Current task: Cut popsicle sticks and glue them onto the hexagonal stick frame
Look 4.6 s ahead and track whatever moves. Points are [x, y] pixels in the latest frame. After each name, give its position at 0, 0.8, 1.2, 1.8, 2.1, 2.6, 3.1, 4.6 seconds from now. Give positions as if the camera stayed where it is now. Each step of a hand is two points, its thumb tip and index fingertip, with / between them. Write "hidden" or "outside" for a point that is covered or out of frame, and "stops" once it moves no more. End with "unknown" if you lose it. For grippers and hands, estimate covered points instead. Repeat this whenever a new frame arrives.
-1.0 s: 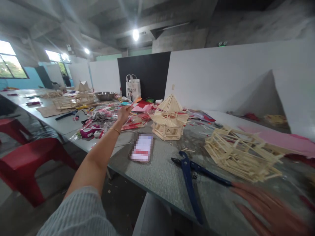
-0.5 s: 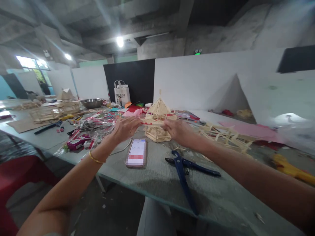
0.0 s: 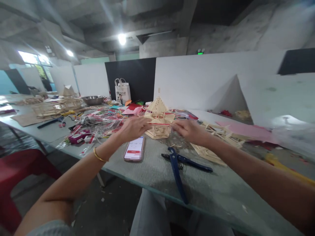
long thin wooden stick: [160, 124] [150, 116] [150, 128] [177, 117] [170, 115] [170, 123] [176, 128] [174, 122]
clear and red plastic wrapper: [160, 124] [144, 133] [132, 146] [147, 113] hidden hidden hidden hidden
left hand: [150, 127]/[151, 125] [149, 119]/[147, 128] [141, 139]/[138, 146] [153, 125]/[152, 121] [178, 123]/[178, 129] [174, 124]/[171, 128] [185, 132]/[179, 138] [186, 133]/[181, 136]
right hand: [171, 126]/[177, 135] [151, 113]/[154, 117] [152, 119]/[160, 115] [182, 131]/[187, 136] [178, 136]/[178, 141] [170, 142]/[170, 140] [180, 142]/[181, 144] [187, 142]/[181, 143]

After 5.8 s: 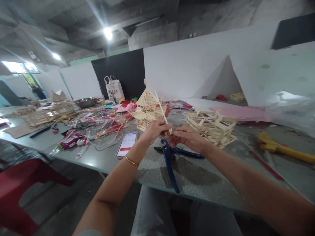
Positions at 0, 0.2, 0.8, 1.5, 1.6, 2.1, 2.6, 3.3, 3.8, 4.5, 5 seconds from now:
long thin wooden stick: [163, 112] [163, 109] [169, 105] [163, 95] [161, 94] [159, 94] [163, 97] [161, 96] [162, 97] [161, 96] [165, 108]
blue ratchet cutter: [169, 153] [169, 153] [169, 153] [169, 155] [169, 155] [174, 157] [189, 164] [186, 159] [189, 161] [189, 163] [189, 165]
left hand: [175, 124]/[169, 130] [175, 124]/[169, 130] [175, 123]/[173, 127] [168, 119]/[165, 125] [168, 118]/[164, 124] [166, 117]/[162, 124] [168, 119]/[165, 125] stops
right hand: [173, 133]/[170, 138] [171, 132]/[170, 136] [174, 128]/[170, 133] [166, 152]/[174, 148] [165, 159]/[174, 152] [172, 169]/[179, 162] [199, 176]/[195, 173] [190, 166]/[190, 161] [190, 173]/[187, 154] unknown

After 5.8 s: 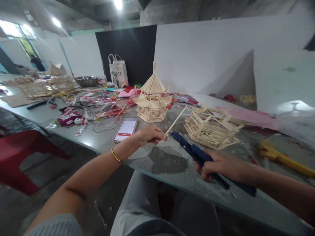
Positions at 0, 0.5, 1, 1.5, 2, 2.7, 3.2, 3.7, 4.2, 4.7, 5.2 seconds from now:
long thin wooden stick: [176, 120] [167, 116] [178, 123] [173, 116] [172, 126] [180, 128] [180, 129] [179, 129] [179, 129] [179, 130] [176, 128]
blue ratchet cutter: [199, 155] [199, 154] [183, 148] [194, 140] [203, 161] [196, 160] [196, 160] [194, 159] [193, 158] [191, 156] [186, 149]
left hand: [168, 140]/[163, 140] [164, 134]/[160, 135] [176, 154]/[171, 159] [183, 146]/[181, 153] [166, 147]/[161, 149] [168, 150]/[165, 151] [169, 150]/[165, 152] [168, 151]/[164, 152] [167, 150]/[164, 152] [167, 148]/[164, 150] [164, 142]/[161, 144]
right hand: [203, 171]/[199, 168] [195, 165]/[196, 158] [186, 158]/[195, 160] [180, 145]/[181, 147] [204, 171]/[208, 175] [196, 171]/[203, 176] [194, 170]/[202, 177] [193, 169]/[202, 176] [193, 167]/[204, 175] [193, 165]/[205, 175] [180, 156]/[195, 162]

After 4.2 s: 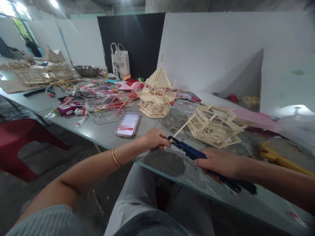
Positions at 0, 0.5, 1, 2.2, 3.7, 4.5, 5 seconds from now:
blue ratchet cutter: [197, 155] [195, 153] [189, 145] [171, 142] stops
small cut wooden stick piece: hidden hidden hidden [169, 120] [214, 108] [203, 97] [181, 93]
left hand: [171, 146]/[167, 147] [170, 144]/[168, 146] [168, 138]/[165, 139] [172, 124]/[168, 127] [225, 113]/[215, 115] [211, 100]/[203, 106] [188, 95]/[182, 102]
right hand: [196, 164]/[207, 172] [196, 162]/[209, 172] [183, 152]/[198, 159] [174, 144]/[177, 142] [188, 160]/[187, 162] [180, 148]/[181, 145] [166, 125]/[170, 127]

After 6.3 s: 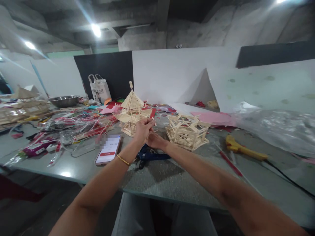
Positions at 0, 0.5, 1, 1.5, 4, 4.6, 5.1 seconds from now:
small cut wooden stick piece: [153, 119] [158, 121] [160, 120] [162, 119] hidden hidden [188, 106]
left hand: [156, 118]/[154, 124] [160, 121]/[161, 126] unknown

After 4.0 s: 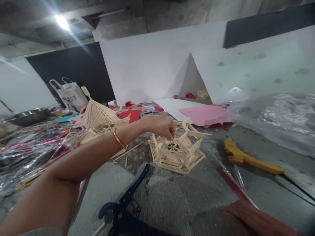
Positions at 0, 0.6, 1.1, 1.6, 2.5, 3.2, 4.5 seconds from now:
small cut wooden stick piece: hidden hidden [166, 120] [155, 169] [161, 167] [168, 167] [167, 168]
yellow hot glue gun: [249, 159] [249, 159] [249, 159] [238, 149] [222, 209] [217, 209] [215, 211]
left hand: [170, 139]/[173, 141] [169, 139]/[173, 142] [166, 124]/[164, 124] [159, 176]/[154, 171] [169, 178]/[164, 173] [167, 174]/[168, 168] [170, 179]/[169, 174]

